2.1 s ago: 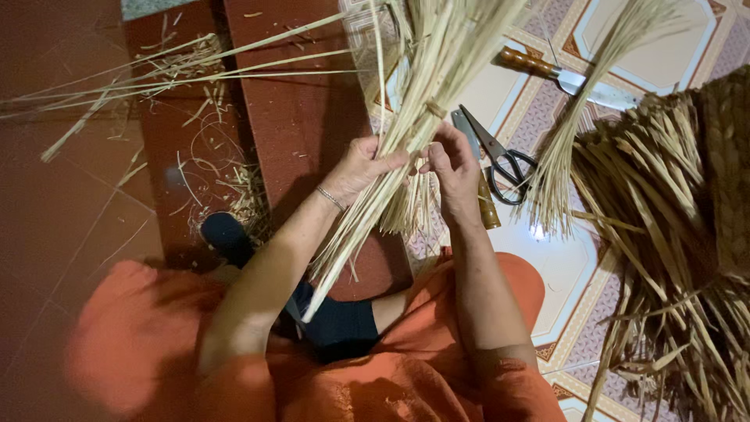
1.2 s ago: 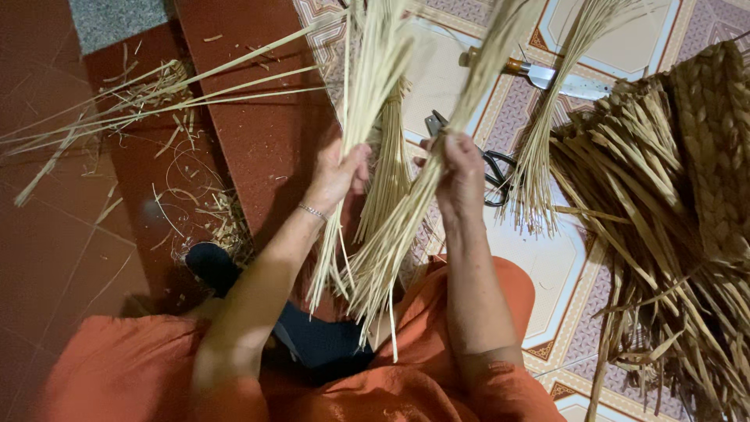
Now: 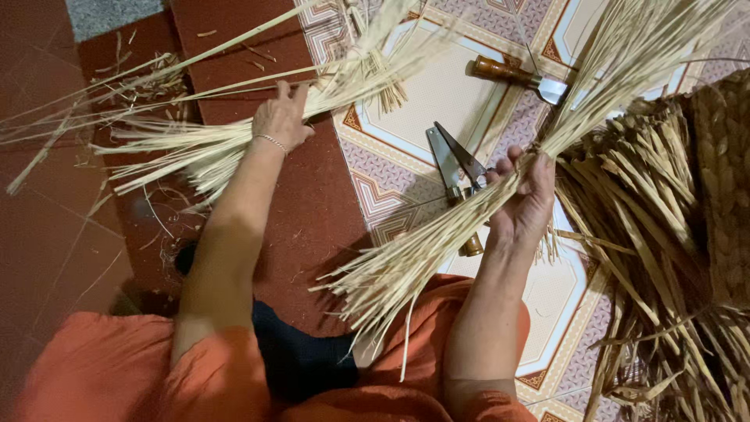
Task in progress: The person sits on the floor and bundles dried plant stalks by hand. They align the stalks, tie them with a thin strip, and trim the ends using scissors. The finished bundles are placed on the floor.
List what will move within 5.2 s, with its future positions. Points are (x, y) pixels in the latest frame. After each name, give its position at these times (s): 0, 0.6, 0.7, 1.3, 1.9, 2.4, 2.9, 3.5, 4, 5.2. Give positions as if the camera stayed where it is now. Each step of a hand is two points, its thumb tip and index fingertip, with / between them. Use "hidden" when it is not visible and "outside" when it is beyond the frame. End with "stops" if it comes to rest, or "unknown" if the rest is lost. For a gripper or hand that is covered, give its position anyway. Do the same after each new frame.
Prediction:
bundle of pale dried stalks: (533, 161) (516, 153) (519, 155) (496, 143) (424, 158) (407, 165) (405, 166) (413, 163) (404, 165) (398, 144)
loose bunch of pale stalks: (299, 108) (338, 70) (342, 80) (319, 97) (318, 112) stops
tied bundle of pale stalks: (352, 64) (311, 65) stops
thin tying strip: (533, 155) (513, 150) (518, 152) (495, 137) (421, 160) (404, 165) (401, 163) (400, 156) (396, 161) (400, 141)
left hand: (313, 126)/(306, 82) (364, 71)/(359, 61) (351, 89)/(358, 91) (319, 109)/(307, 83) (418, 164)/(416, 158) (390, 157)/(391, 159) (391, 142)/(385, 147) (380, 147)/(386, 149) (369, 135)/(373, 134) (364, 195)/(358, 191)
right hand: (541, 158)/(536, 158) (529, 149)/(523, 137) (539, 152)/(532, 139) (499, 147)/(503, 137) (429, 169)/(431, 154) (416, 169)/(415, 151) (412, 172)/(407, 159) (421, 169)/(412, 147) (411, 171)/(406, 152) (404, 169)/(403, 156)

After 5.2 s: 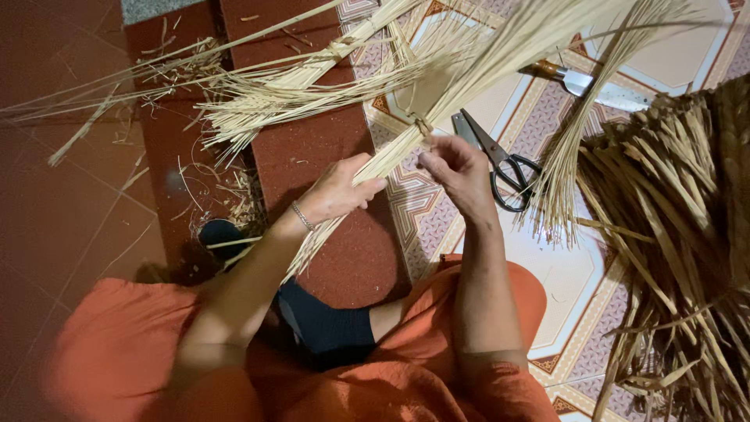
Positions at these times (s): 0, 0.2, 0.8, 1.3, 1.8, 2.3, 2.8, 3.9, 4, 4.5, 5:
bundle of pale dried stalks: (418, 131) (416, 132) (425, 134) (366, 118) (436, 145) (432, 136) (435, 141) (438, 127) (439, 127) (434, 138) (439, 144)
thin tying strip: (422, 127) (422, 140) (427, 134) (544, 125) (564, 143) stops
left hand: (383, 181)/(377, 177) (377, 181)/(367, 165) (391, 181)/(400, 169) (362, 154)/(360, 157) (408, 189)/(400, 176) (390, 158)/(393, 162) (387, 143)/(391, 147) (405, 158)/(400, 150) (403, 153)/(400, 147) (405, 155)/(405, 132) (397, 143)/(402, 128)
right hand: (423, 155)/(423, 143) (432, 158)/(421, 160) (433, 143)/(438, 146) (568, 132)/(580, 132) (442, 133)/(449, 136) (452, 134)/(445, 124) (458, 133)/(447, 119) (449, 139)/(447, 121) (451, 136)/(447, 119) (431, 143)/(442, 121) (444, 144)/(451, 123)

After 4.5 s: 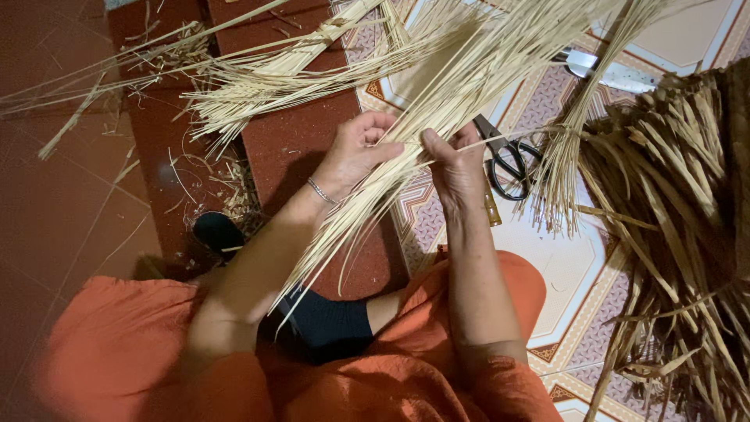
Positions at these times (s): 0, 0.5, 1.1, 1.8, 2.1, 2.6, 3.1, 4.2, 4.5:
bundle of pale dried stalks: (428, 129) (434, 135) (441, 147) (443, 146) (442, 142) (445, 142) (444, 141) (475, 137) (475, 140)
left hand: (399, 147)/(399, 124) (390, 135)/(395, 120) (401, 148)/(402, 146) (410, 150)/(412, 150) (423, 156)/(422, 152) (402, 145)/(400, 140) (416, 157)/(417, 151) (384, 152)/(393, 147) (390, 183)/(394, 189)
right hand: (425, 134)/(436, 111) (439, 135)/(445, 114) (434, 132)/(442, 116) (436, 134)/(446, 120) (428, 134)/(442, 121) (432, 129)/(435, 125) (432, 129)/(438, 121) (491, 108)/(483, 103) (505, 113)/(495, 99)

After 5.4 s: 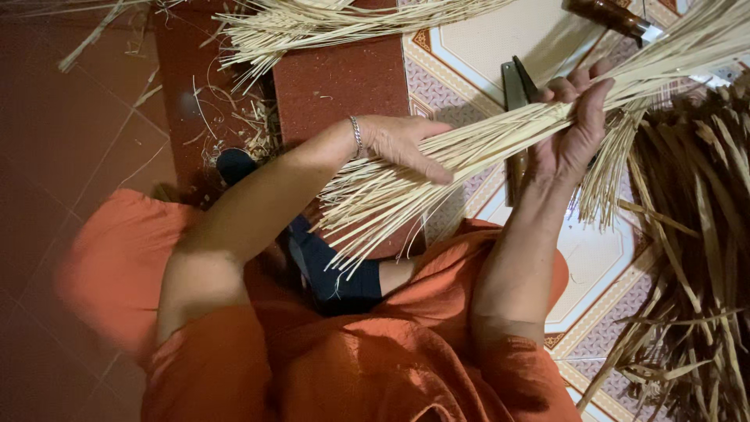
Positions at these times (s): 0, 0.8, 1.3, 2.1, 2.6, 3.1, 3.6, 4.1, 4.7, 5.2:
bundle of pale dried stalks: (562, 114) (571, 117) (578, 120) (586, 125) (588, 129) (590, 137) (559, 139) (546, 117) (509, 116) (512, 121)
left hand: (444, 178)/(452, 151) (414, 152)/(409, 151) (393, 174)/(400, 165) (356, 145)/(354, 147) (349, 169)/(342, 159) (328, 159)/(335, 152) (416, 143)/(392, 73) (414, 145)/(385, 39) (402, 178)/(394, 176) (367, 173)/(359, 161)
right hand: (612, 83)/(602, 62) (630, 94)/(614, 75) (638, 97)/(623, 79) (646, 105)/(634, 85) (656, 109)/(647, 84) (682, 115)/(653, 100) (626, 108)/(584, 100) (594, 92)/(547, 81) (566, 108)/(552, 57) (582, 93)/(589, 65)

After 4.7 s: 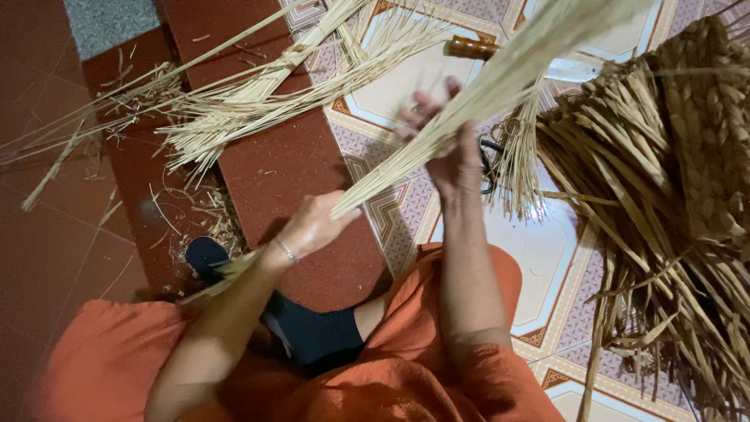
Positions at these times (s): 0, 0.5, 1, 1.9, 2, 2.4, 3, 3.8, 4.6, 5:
bundle of pale dried stalks: (431, 138) (434, 142) (428, 140) (381, 150) (382, 144) (378, 150) (435, 154) (450, 146) stops
loose bunch of pale stalks: (316, 94) (316, 94) (316, 94) (316, 94) (316, 94) (316, 94) (316, 94) (291, 100) (234, 54) (245, 76)
left hand: (356, 213)/(349, 213) (320, 218)/(311, 209) (323, 225)/(308, 224) (364, 169)/(349, 181) (363, 172)/(350, 183) (360, 180)/(346, 186) (388, 201)/(375, 173) (289, 108)/(288, 102) (263, 61)/(271, 46) (266, 72)/(278, 69)
right hand: (468, 125)/(448, 83) (482, 107)/(484, 81) (470, 119)/(472, 102) (501, 124)/(491, 128) (500, 122)/(493, 124) (473, 119)/(452, 146) (424, 135)/(421, 141) (435, 137)/(433, 140) (447, 128)/(446, 133) (444, 129)/(443, 133)

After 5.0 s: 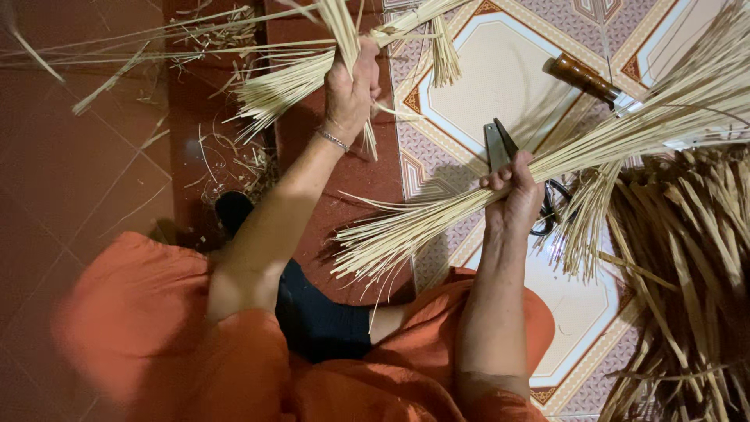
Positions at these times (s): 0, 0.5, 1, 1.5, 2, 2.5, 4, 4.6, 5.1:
bundle of pale dried stalks: (527, 176) (519, 157) (521, 159) (517, 162) (506, 163) (512, 167) (475, 170) (462, 162) (349, 138)
loose bunch of pale stalks: (348, 49) (488, 95) (498, 151) (500, 155) hidden hidden hidden hidden hidden
left hand: (367, 51)/(377, 50) (485, 102)/(472, 116) (485, 156)/(495, 137) (488, 165)/(495, 136) (464, 204)/(468, 148) (433, 196)/(432, 184) (382, 227)/(378, 189) (420, 191)/(415, 174) (354, 144)/(350, 138)
right hand: (522, 154)/(518, 157) (527, 131)/(513, 116) (546, 138)/(537, 120) (549, 139)/(540, 125) (522, 145)/(515, 140) (546, 167)/(532, 124) (515, 138)/(488, 169) (488, 133)/(477, 142) (487, 139)/(487, 134)

